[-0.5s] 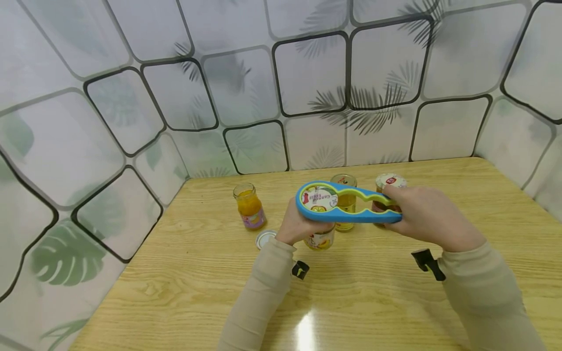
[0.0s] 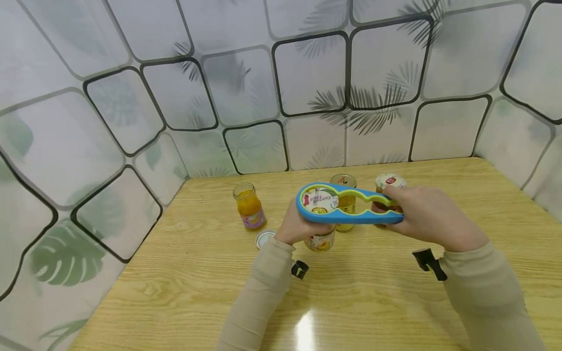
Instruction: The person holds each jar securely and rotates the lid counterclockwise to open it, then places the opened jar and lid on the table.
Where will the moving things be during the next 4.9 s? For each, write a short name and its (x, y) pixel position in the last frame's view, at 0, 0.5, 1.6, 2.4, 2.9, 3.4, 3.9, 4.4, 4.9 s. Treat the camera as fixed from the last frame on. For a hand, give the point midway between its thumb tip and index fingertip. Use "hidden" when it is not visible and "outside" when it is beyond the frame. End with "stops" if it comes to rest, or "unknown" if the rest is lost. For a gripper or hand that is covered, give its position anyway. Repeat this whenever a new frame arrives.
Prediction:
blue and green jar opener: (349, 205) (350, 206) (355, 210) (359, 214) (361, 215) (361, 215) (361, 216) (361, 214) (363, 208)
short glass jar of yellow fruit: (320, 229) (320, 231) (322, 237) (326, 242) (327, 243) (326, 243) (327, 243) (327, 241) (325, 234)
white printed jar lid: (320, 200) (320, 202) (324, 208) (327, 213) (329, 215) (328, 214) (328, 213) (328, 211) (332, 203)
left hand: (332, 209) (332, 212) (334, 217) (336, 222) (337, 225) (337, 226) (337, 227) (337, 227) (335, 222)
right hand: (382, 217) (383, 217) (394, 217) (397, 218) (398, 220) (398, 221) (398, 221) (397, 220) (400, 213)

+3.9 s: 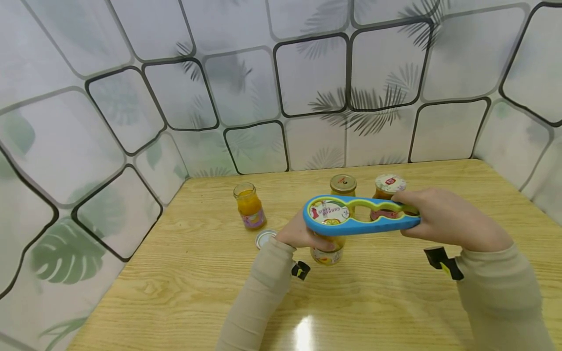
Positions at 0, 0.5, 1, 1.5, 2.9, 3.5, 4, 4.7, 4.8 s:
short glass jar of yellow fruit: (327, 243) (327, 241) (325, 234) (323, 230) (321, 234) (318, 232) (312, 226) (300, 210) (299, 209)
white printed jar lid: (328, 213) (329, 210) (332, 202) (335, 199) (335, 204) stops
left hand: (337, 227) (337, 226) (335, 222) (334, 221) (330, 226) (324, 223) (316, 221) (298, 203) (296, 202)
right hand: (397, 221) (396, 220) (400, 214) (404, 212) stops

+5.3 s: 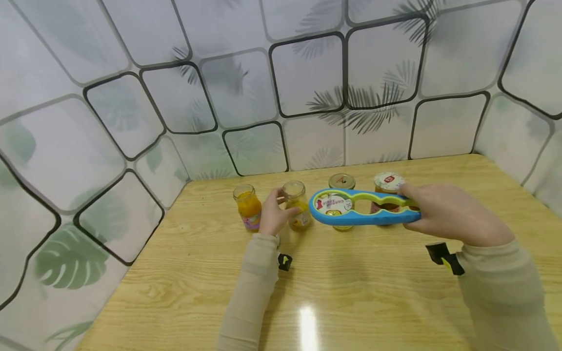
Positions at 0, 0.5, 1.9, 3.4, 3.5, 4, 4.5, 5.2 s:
blue and green jar opener: (364, 209) (364, 209) (361, 211) (329, 233) (327, 235) (327, 240) stops
white printed jar lid: (333, 205) (331, 204) (328, 207) (302, 231) (300, 233) (299, 237) stops
right hand: (405, 213) (403, 213) (398, 219) (353, 242) (351, 244) (344, 248) stops

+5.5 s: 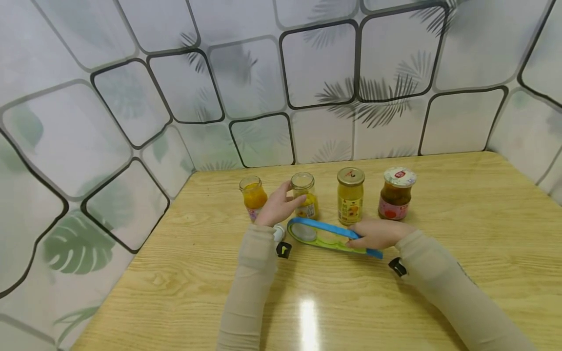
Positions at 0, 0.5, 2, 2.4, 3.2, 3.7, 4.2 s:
blue and green jar opener: (333, 236) (332, 236) (363, 188) (371, 183) (380, 177) (379, 174) (371, 175)
right hand: (349, 245) (344, 242) (390, 205) (397, 192) (409, 188) (409, 185) (401, 186)

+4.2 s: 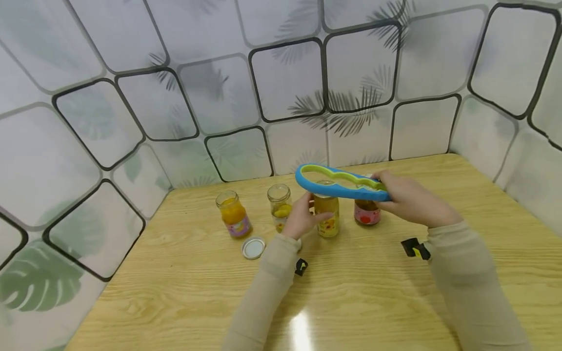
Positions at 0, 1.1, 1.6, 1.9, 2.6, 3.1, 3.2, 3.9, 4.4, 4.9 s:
blue and green jar opener: (342, 183) (315, 211) (323, 210) (325, 211) (321, 212) (320, 212) (320, 212) (318, 214) (316, 219) (316, 226)
tall glass jar with yellow label: (327, 214) (325, 240) (326, 239) (326, 239) (325, 240) (323, 241) (322, 240) (321, 244) (321, 250) (320, 257)
gold metal jar lid: (325, 188) (323, 211) (323, 209) (324, 209) (322, 211) (320, 211) (320, 211) (319, 214) (318, 219) (317, 225)
left hand: (329, 202) (329, 226) (329, 226) (329, 226) (332, 227) (334, 220) (333, 219) (333, 229) (331, 236) (327, 238)
right hand: (370, 192) (344, 207) (347, 206) (349, 207) (352, 210) (350, 215) stops

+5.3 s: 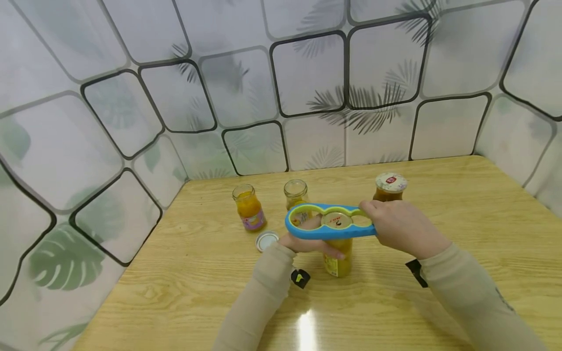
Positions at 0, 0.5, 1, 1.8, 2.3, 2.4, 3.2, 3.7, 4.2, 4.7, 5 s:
blue and green jar opener: (335, 221) (335, 211) (335, 212) (335, 219) (335, 219) (335, 219) (334, 218) (334, 221) (334, 221) (343, 211) (340, 215)
gold metal jar lid: (336, 220) (337, 210) (337, 211) (337, 218) (336, 218) (337, 218) (337, 217) (335, 221) (337, 220) (345, 210) (342, 215)
left hand: (347, 235) (341, 223) (341, 224) (340, 234) (350, 237) (351, 237) (346, 235) stops

